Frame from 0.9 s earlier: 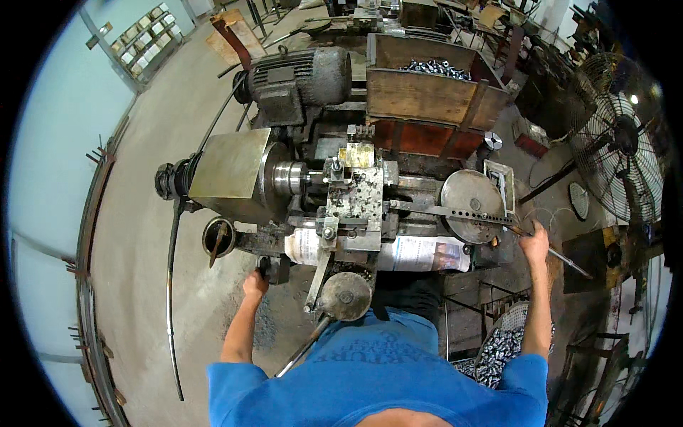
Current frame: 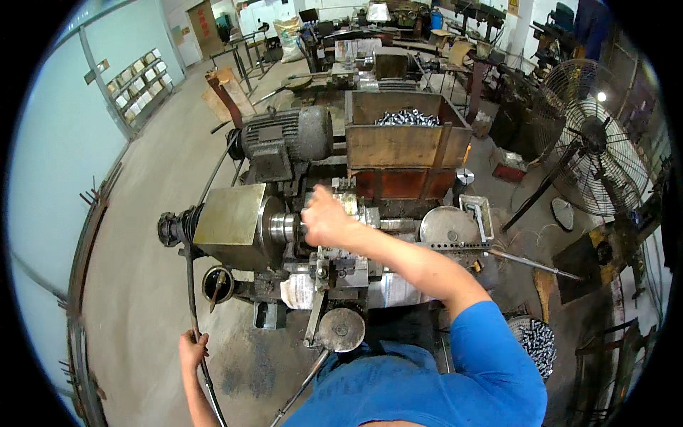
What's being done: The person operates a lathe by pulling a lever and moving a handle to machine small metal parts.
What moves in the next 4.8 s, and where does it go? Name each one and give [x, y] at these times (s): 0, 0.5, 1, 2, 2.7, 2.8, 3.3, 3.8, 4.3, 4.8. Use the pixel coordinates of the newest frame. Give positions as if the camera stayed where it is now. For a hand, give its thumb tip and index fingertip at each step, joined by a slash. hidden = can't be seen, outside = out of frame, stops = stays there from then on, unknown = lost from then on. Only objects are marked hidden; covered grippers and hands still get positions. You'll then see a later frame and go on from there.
long curved metal clamping lever: [194, 315] [176, 302] [170, 290] [199, 306] [203, 320] [191, 317] [169, 340] stops
steel feed lever on large disc: [534, 264] [534, 264] [534, 264] [534, 264] [534, 264] [534, 264] [534, 264] [533, 262] [500, 323] [503, 323]
small shiny metal part: hidden hidden [519, 331] [372, 246] [307, 221] [308, 222] [306, 227] stops
left hand: [204, 337]/[200, 342] [193, 325]/[193, 326] [192, 320]/[192, 321] [205, 326]/[202, 326] [206, 347]/[199, 346] [188, 347]/[184, 346] [224, 322]/[219, 319] [251, 319]/[252, 313] [250, 345]/[241, 340] [260, 321]/[253, 314]
right hand: [316, 233]/[321, 224] [479, 220]/[481, 197] [511, 339]/[517, 337] [380, 258]/[368, 244] [302, 238]/[304, 231] [303, 238]/[305, 233] [349, 239]/[345, 225] [521, 263]/[524, 248] [496, 332]/[505, 325] [497, 324]/[507, 320]

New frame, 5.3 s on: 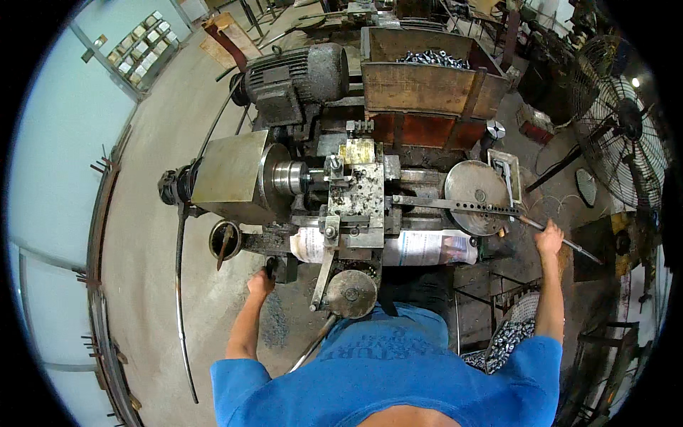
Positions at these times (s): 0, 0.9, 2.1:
long curved metal clamping lever: [179, 299] [202, 287] [182, 268]
left hand: [275, 276]/[265, 274] [211, 295]/[203, 303] [200, 269]/[199, 274]
right hand: [540, 235]/[550, 221] [316, 201]/[314, 192] [529, 315]/[534, 313]

